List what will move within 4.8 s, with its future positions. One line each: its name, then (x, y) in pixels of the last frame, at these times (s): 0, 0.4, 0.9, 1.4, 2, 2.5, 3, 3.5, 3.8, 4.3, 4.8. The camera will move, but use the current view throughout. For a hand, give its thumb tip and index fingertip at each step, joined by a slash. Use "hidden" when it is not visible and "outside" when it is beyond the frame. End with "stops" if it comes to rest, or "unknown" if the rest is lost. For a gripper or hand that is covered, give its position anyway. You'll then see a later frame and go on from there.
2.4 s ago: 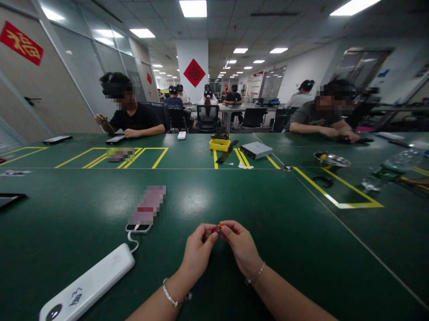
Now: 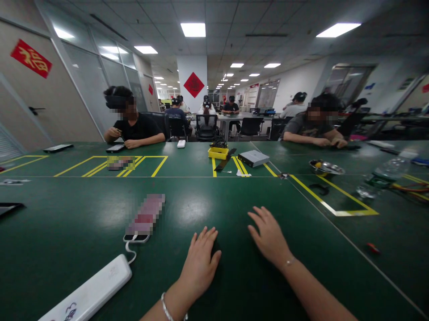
small orange-red button cap: (370, 246) (370, 246) (370, 246) (370, 246) (370, 246) (320, 242) (277, 238) (239, 234) (221, 239) (222, 241) (222, 242)
small red and metal switch: (375, 249) (375, 249) hidden hidden (217, 247) (212, 241) (213, 239) (217, 242) stops
left hand: (216, 252)/(219, 233) (218, 259)/(221, 238) (218, 260)/(221, 241) (217, 259)/(221, 241) (221, 251)/(222, 246) (215, 242)/(216, 237) (214, 244)/(216, 237) (216, 244)/(220, 237) (215, 243)/(216, 241) (215, 242)/(217, 244) (215, 247)/(217, 242)
right hand: (253, 226)/(250, 213) (273, 224)/(270, 212) (360, 248)/(359, 247) (343, 230)/(343, 230) (230, 240)/(227, 234) (326, 233)/(323, 227) (348, 237)/(343, 233) (240, 232)/(239, 226) (229, 250)/(226, 236) (229, 237)/(228, 236) (226, 248)/(225, 239)

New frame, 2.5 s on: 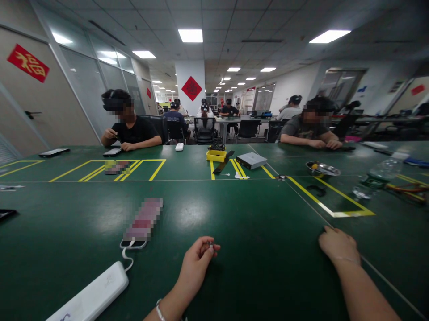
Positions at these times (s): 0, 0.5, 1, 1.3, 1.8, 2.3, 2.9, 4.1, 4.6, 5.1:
small orange-red button cap: (315, 243) (274, 240) (237, 238) (219, 244) (220, 245) (221, 247) (222, 242) (221, 243) (301, 244) (365, 244)
small red and metal switch: (210, 245) (211, 244) (216, 246) (214, 244) (214, 245) (214, 247) (214, 248) (218, 247) (296, 248) (369, 249)
left hand: (213, 247)/(214, 241) (213, 248)/(214, 241) (215, 249)/(218, 241) (214, 248)/(215, 245) (213, 246)/(216, 248) (214, 252)/(215, 246) (211, 254)/(214, 252) (220, 259)/(216, 245) (208, 251)/(209, 235) (210, 255)/(214, 238)
right hand: (324, 235)/(321, 229) (346, 238)/(341, 234) (238, 235)/(238, 230) (228, 254)/(225, 240) (228, 240)/(227, 240) (225, 252)/(224, 243) (227, 238)/(223, 239) (226, 245)/(221, 236) (358, 236)/(356, 239) (304, 220)/(299, 213)

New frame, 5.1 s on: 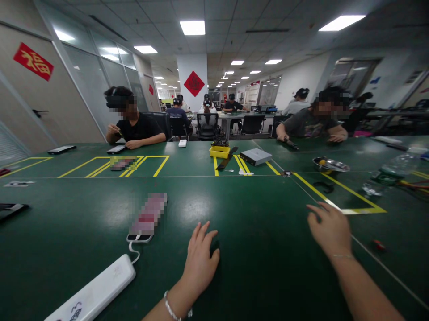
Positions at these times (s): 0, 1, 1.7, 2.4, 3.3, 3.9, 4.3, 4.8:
small orange-red button cap: (376, 243) (373, 241) (370, 241) (363, 240) (278, 245) (229, 249) (230, 247) (231, 244)
small red and metal switch: (381, 247) hidden hidden hidden hidden (224, 246) (225, 248) (221, 250)
right hand: (311, 217)/(306, 210) (371, 251)/(382, 252) (367, 237)/(375, 238) (232, 254)/(226, 239) (344, 224)/(341, 229) (230, 251)/(227, 245) (233, 245)/(231, 244) (233, 244)/(227, 237)

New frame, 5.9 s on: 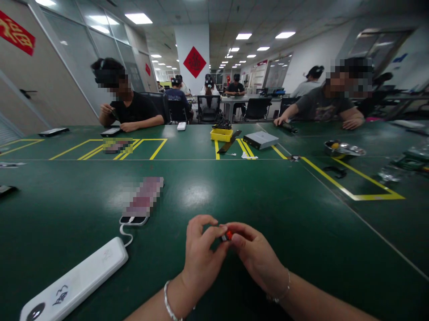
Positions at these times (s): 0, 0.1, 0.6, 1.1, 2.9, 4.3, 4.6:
small orange-red button cap: (229, 235) (232, 237) hidden hidden (404, 236) hidden hidden
left hand: (223, 237)/(226, 231) (226, 240)/(229, 230) (211, 221)/(209, 204) (213, 227)/(213, 208) (224, 234)/(225, 218) (215, 219)/(220, 225) (220, 224)/(219, 223)
right hand: (233, 236)/(228, 226) (234, 239)/(227, 228) (378, 209)/(372, 207) (352, 205)/(369, 195) (328, 204)/(323, 205) (378, 224)/(380, 232) (307, 205)/(304, 204)

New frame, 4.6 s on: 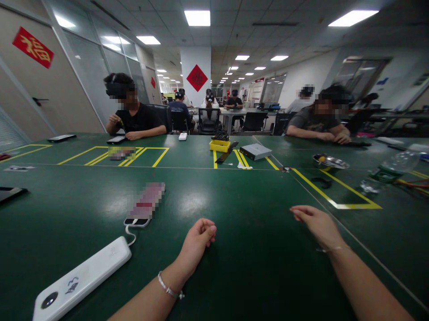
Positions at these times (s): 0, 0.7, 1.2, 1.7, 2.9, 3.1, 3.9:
left hand: (215, 226)/(215, 227) (214, 226)/(217, 226) (218, 233)/(217, 229) (218, 233)/(217, 230) (218, 236)/(216, 236) (218, 231)/(219, 231) (212, 231)/(215, 225)
right hand: (294, 212)/(293, 211) (229, 229)/(228, 224) (226, 231)/(225, 225) (224, 231)/(220, 226) (222, 239)/(218, 230) (225, 230)/(220, 222) (364, 232)/(370, 232)

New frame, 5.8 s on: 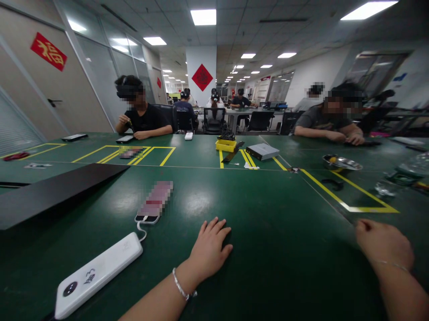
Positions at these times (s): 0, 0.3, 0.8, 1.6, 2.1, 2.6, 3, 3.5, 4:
small orange-red button cap: hidden (382, 241) hidden hidden (241, 231) (237, 230) (238, 233) (238, 231) (231, 230)
left hand: (230, 246)/(233, 228) (238, 249)/(235, 229) (226, 233)/(229, 229) (227, 233)/(227, 232) (228, 235)/(229, 231) (227, 236)/(226, 231) (228, 235)/(229, 231) (229, 241)/(230, 234) (226, 237)/(227, 235)
right hand: (344, 219)/(342, 219) (255, 223)/(253, 221) (330, 217)/(331, 210) (282, 213)/(281, 210) (241, 227)/(239, 230) (239, 233)/(236, 228) (240, 232)/(240, 230) (239, 227)/(238, 230) (240, 230)/(227, 228)

